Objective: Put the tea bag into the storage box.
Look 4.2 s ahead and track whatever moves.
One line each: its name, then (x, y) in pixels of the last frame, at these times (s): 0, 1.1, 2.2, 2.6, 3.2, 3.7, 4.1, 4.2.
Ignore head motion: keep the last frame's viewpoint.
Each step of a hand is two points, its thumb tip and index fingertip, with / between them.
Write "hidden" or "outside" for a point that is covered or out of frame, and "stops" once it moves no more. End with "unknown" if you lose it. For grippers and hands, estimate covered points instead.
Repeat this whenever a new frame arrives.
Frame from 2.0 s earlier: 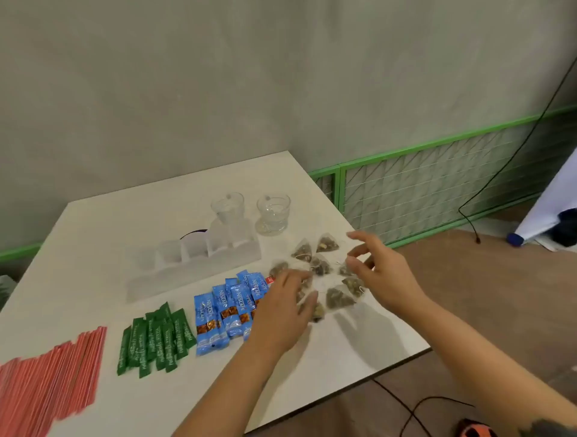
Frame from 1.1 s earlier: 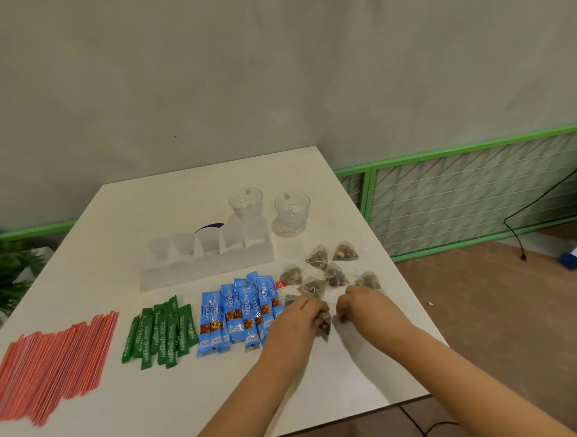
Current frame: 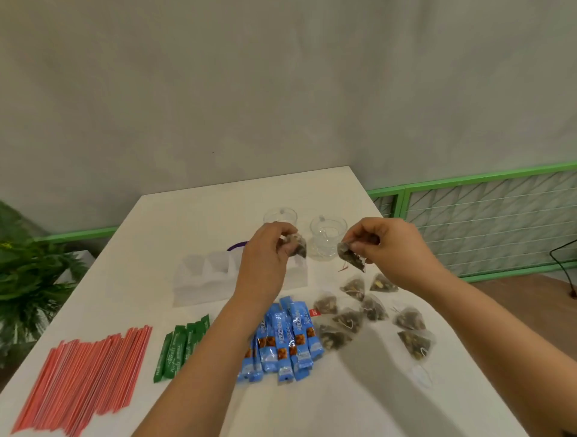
pyramid tea bag: (297, 245) (283, 258) hidden hidden hidden hidden hidden hidden
pyramid tea bag: (351, 256) (284, 241) hidden hidden hidden hidden hidden hidden
pyramid tea bag: (354, 288) (354, 288) (354, 288) (359, 288) (353, 260) (331, 233) (297, 221) (294, 225)
pyramid tea bag: (382, 283) (382, 283) (382, 283) (382, 283) (382, 281) (382, 283) (361, 241) (350, 232)
left hand: (287, 241)/(295, 231) (279, 232)/(284, 222) (351, 262)/(366, 253) (352, 279)/(364, 280) (354, 250)/(352, 252) (328, 226)/(328, 226) (295, 215)/(294, 215) (291, 218)/(291, 219)
right hand: (350, 244)/(343, 245) (292, 239)/(282, 240) (381, 242)/(376, 231) (403, 254)/(400, 243) (386, 272)/(371, 261) (390, 284)/(377, 280) (362, 243)/(353, 237) (350, 233)/(341, 226)

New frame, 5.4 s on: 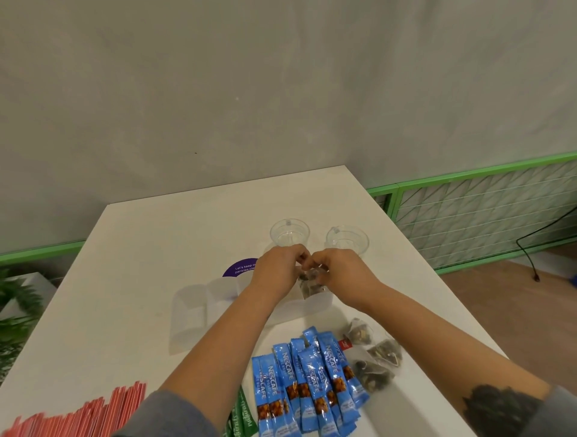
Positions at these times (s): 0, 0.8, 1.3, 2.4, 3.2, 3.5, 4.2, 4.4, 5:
pyramid tea bag: (358, 332) (358, 332) (358, 332) (364, 318) (353, 287) (336, 268) (308, 260) (307, 271) (301, 261)
pyramid tea bag: (386, 352) (386, 352) (386, 352) (383, 352) (375, 325) (368, 295) (329, 246) (323, 245) (318, 261)
left hand: (304, 266)/(310, 260) (300, 273)/(316, 264) (337, 279)/(349, 268) (359, 312)/(366, 309) (347, 286)/(355, 282) (329, 266)/(337, 261) (302, 258)/(308, 254) (301, 258)/(309, 258) (301, 269)/(311, 261)
right hand: (318, 275)/(303, 268) (300, 290)/(309, 290) (357, 268)/(352, 256) (414, 348)/(377, 341) (388, 328)/(374, 330) (379, 301)/(368, 299) (334, 250)/(325, 247) (325, 247)/(318, 243) (318, 267)/(306, 262)

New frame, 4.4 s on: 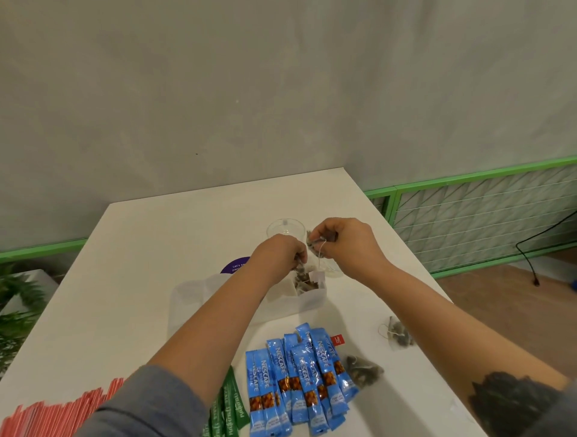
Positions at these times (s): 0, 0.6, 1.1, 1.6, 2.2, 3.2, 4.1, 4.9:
pyramid tea bag: (301, 269) (295, 259) (298, 273) (302, 278) (310, 280) hidden hidden hidden
pyramid tea bag: (317, 243) (312, 260) (307, 280) (308, 287) hidden hidden hidden hidden
pyramid tea bag: (363, 370) (363, 370) (363, 370) (363, 370) (363, 370) (363, 370) (368, 371) (363, 302)
pyramid tea bag: (399, 332) (399, 332) (399, 332) (399, 332) (399, 332) (399, 336) (404, 310) (389, 275)
left hand: (295, 257)/(304, 257) (295, 267)/(305, 259) (301, 264)/(304, 259) (303, 264)/(303, 262) (308, 273)/(313, 272) (355, 315)/(359, 306) (364, 369)/(367, 348) (359, 302)/(363, 297)
right hand: (318, 245)/(311, 241) (312, 265)/(299, 260) (299, 280)/(299, 281) (301, 293)/(302, 280) (334, 269)/(328, 255) (405, 331)/(378, 321) (400, 312)/(397, 312) (387, 277)/(381, 271)

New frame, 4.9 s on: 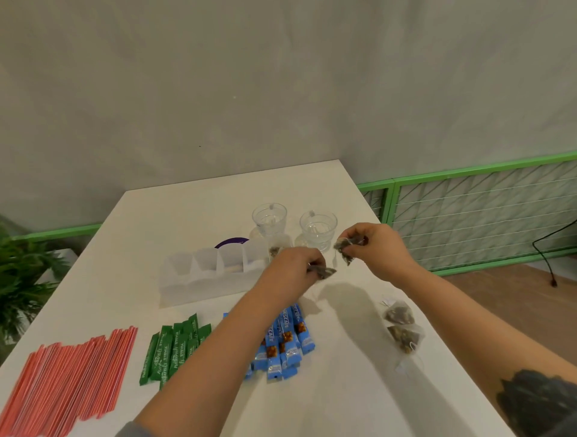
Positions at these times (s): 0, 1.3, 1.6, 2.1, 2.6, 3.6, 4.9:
pyramid tea bag: (322, 271) (277, 243) (278, 247) (279, 254) hidden hidden hidden
pyramid tea bag: (345, 248) (278, 242) (277, 249) (276, 256) hidden hidden hidden
pyramid tea bag: (398, 313) (398, 313) (398, 313) (398, 313) (398, 313) (401, 317) (360, 275)
pyramid tea bag: (406, 338) (406, 338) (406, 338) (406, 338) (406, 338) (406, 338) (390, 325)
left hand: (318, 271)/(323, 267) (277, 243)/(284, 234) (274, 244)/(283, 240) (278, 243)/(288, 245) (283, 239)/(290, 230) (399, 317)/(415, 311) (352, 271)/(360, 271)
right hand: (344, 250)/(339, 244) (285, 247)/(276, 236) (284, 253)/(282, 255) (274, 258)/(274, 255) (294, 250)/(293, 236) (430, 287)/(425, 281) (387, 324)/(381, 323)

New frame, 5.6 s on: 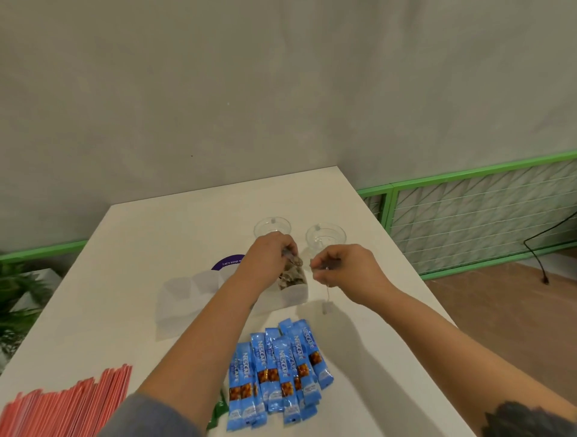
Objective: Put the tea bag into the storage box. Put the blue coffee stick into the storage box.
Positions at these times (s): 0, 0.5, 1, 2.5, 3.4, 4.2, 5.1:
pyramid tea bag: (292, 259) (287, 261) (280, 261) hidden hidden hidden hidden
pyramid tea bag: (325, 265) (295, 241) (289, 272) hidden hidden hidden hidden
blue Nescafe coffee stick: hidden hidden hidden hidden (280, 364) (272, 335) (249, 252)
blue Nescafe coffee stick: hidden hidden hidden (311, 354) (309, 355) (306, 312) (264, 244)
left hand: (282, 256)/(294, 253) (283, 258)/(285, 262) (285, 261)/(293, 254) (271, 289)/(278, 265) (292, 377)/(268, 362) (278, 344)/(259, 323) (243, 246)/(242, 243)
right hand: (316, 275)/(314, 269) (285, 247)/(282, 239) (283, 273)/(276, 273) (298, 304)/(300, 290) (297, 366)/(307, 326) (300, 306)/(305, 314) (265, 233)/(267, 233)

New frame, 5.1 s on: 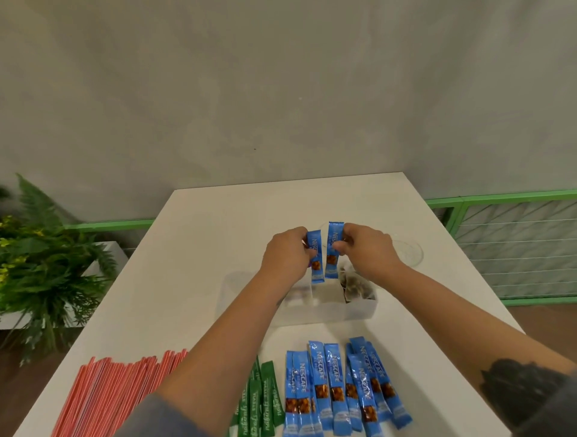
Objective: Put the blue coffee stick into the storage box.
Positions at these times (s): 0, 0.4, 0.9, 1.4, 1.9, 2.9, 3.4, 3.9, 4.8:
blue Nescafe coffee stick: (316, 256) (317, 267) (319, 273) (319, 273) (321, 272) (321, 272) (321, 272) (321, 272) hidden
blue Nescafe coffee stick: (334, 250) (332, 264) (331, 269) (331, 268) (332, 268) (332, 268) (332, 268) (332, 268) hidden
blue Nescafe coffee stick: (366, 398) (366, 398) (366, 398) (366, 398) (366, 398) (365, 402) (368, 420) (339, 317) (317, 273)
blue Nescafe coffee stick: (386, 384) (386, 384) (386, 384) (386, 384) (386, 384) (387, 382) (406, 370) (386, 305) (332, 271)
left hand: (311, 249)/(309, 246) (314, 256)/(308, 257) (318, 261)/(313, 256) (323, 266)/(309, 244) (329, 282)/(309, 262) (363, 379)/(339, 353) (381, 403)/(351, 372) (347, 317)/(343, 316) (313, 265)/(307, 258)
right hand: (335, 238)/(336, 238) (330, 252)/(336, 247) (329, 254)/(334, 248) (333, 247)/(342, 235) (353, 261)/(359, 247) (381, 370)/(390, 363) (402, 366)/(401, 353) (387, 295)/(377, 292) (337, 254)/(338, 251)

